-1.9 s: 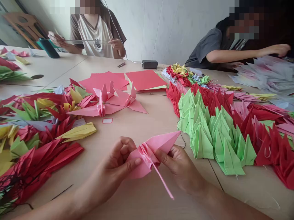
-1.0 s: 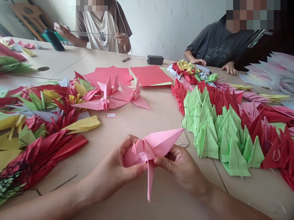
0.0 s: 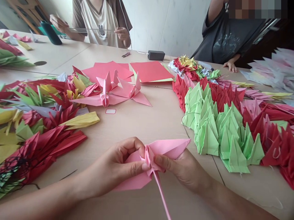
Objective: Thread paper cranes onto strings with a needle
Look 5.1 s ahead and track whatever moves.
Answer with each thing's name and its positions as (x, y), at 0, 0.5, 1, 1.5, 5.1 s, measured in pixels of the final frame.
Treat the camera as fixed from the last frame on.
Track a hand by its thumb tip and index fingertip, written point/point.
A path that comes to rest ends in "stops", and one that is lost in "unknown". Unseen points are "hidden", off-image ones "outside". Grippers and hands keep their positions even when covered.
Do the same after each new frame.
pink paper crane: (150, 160) (150, 162) (153, 159) (142, 128) (136, 111)
short grey thread scrap: hidden hidden hidden (183, 150) (170, 160)
left hand: (152, 163)/(146, 163) (150, 163)/(143, 159) (146, 154)/(144, 147) (137, 130)/(130, 124) unknown
right hand: (153, 154)/(153, 163) (155, 152)/(158, 164) (159, 145)/(159, 156) (188, 120)/(184, 125) (167, 176)/(165, 181)

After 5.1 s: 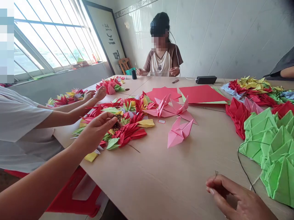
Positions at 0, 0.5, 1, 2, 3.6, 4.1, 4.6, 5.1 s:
tangled bundle of black thread: (116, 125) (179, 137) (186, 126) (179, 140) (162, 111) (135, 107) (135, 107) hidden
long black thread strand: hidden hidden hidden (211, 137) hidden hidden (227, 186) (234, 183)
short grey thread scrap: (216, 174) (194, 186) stops
left hand: (119, 119)/(116, 122) (186, 119)/(190, 131) (200, 108)/(188, 123) (208, 133)/(199, 131) (168, 100)/(164, 104) (145, 95)/(144, 93) (136, 123)/(135, 119) (210, 118)/(215, 132)
right hand: (211, 186)/(208, 191) (215, 181)/(202, 176) (227, 116)/(217, 121) (215, 122)/(219, 121) unknown

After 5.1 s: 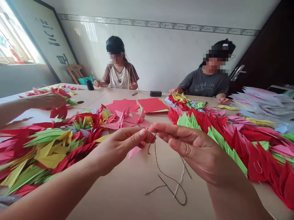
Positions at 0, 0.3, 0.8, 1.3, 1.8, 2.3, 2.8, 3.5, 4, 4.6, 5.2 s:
long black thread strand: (161, 171) (162, 155) (154, 149) (150, 157) (155, 158) (156, 156) (155, 157) (152, 154) stops
left hand: (148, 130)/(155, 138) (151, 129)/(158, 140) (145, 129)/(149, 136) (145, 132)/(152, 133) (156, 148)/(151, 154) (154, 150)/(149, 150) (152, 153)/(141, 149) (153, 148)/(140, 147) (152, 148)/(140, 146) (154, 146)/(147, 144) (147, 138)/(144, 148)
right hand: (167, 139)/(155, 126) (168, 126)/(160, 118) (156, 128)/(153, 121) (153, 139)/(150, 141) (153, 140)/(154, 144) (153, 138)/(155, 142) (152, 140)/(154, 143) (157, 138)/(160, 144) (161, 135)/(163, 140) (169, 131)/(170, 133) (158, 129)/(157, 132)

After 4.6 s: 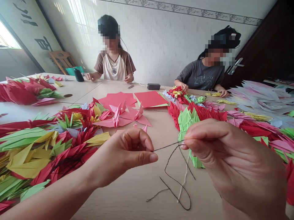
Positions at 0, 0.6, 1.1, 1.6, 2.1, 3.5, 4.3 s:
long black thread strand: (165, 171) (163, 172) (164, 175) (158, 176) (162, 173) (162, 175) (162, 176)
left hand: (160, 156)/(150, 153) (155, 152)/(150, 166) (159, 156)/(156, 165) (149, 142)/(159, 142) (161, 157)/(158, 165) (162, 157)/(162, 171) (161, 158)/(154, 161)
right hand: (184, 138)/(186, 143) (165, 133)/(164, 137) (156, 140)/(154, 146) (155, 161)/(155, 167) (170, 145)/(170, 151) (170, 145)/(168, 151) (169, 159)/(170, 164)

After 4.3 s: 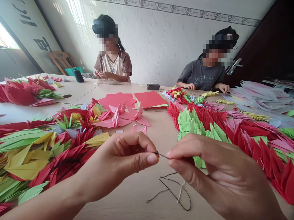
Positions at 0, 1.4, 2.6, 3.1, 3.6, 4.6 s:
left hand: (161, 158)/(154, 162) (159, 149)/(155, 170) (158, 154)/(158, 156) (160, 150)/(159, 160) (153, 153)/(153, 161) (151, 151)/(159, 156)
right hand: (169, 160)/(170, 164) (160, 156)/(160, 162) (160, 149)/(162, 162) (159, 148)/(160, 159) (160, 149)/(161, 160) (160, 153)/(162, 162)

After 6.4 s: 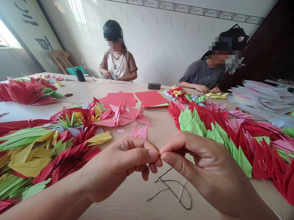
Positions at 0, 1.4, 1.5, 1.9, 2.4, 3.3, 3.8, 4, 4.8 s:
long black thread strand: (158, 179) (159, 177) (158, 177) (155, 175) (160, 173) (162, 174) stops
left hand: (162, 151)/(160, 166) (163, 159)/(157, 162) (164, 159)/(159, 162) (155, 145)/(156, 150) (155, 149)/(160, 154) (158, 152)/(147, 159) (157, 154)/(144, 163) (158, 153)/(146, 162) (156, 152)/(144, 160)
right hand: (158, 151)/(164, 170) (171, 138)/(173, 145) (171, 138)/(173, 144) (151, 154)/(148, 161) (163, 148)/(162, 153) (162, 150)/(158, 155) (162, 150)/(160, 155) (163, 149)/(163, 156) (173, 148)/(174, 154)

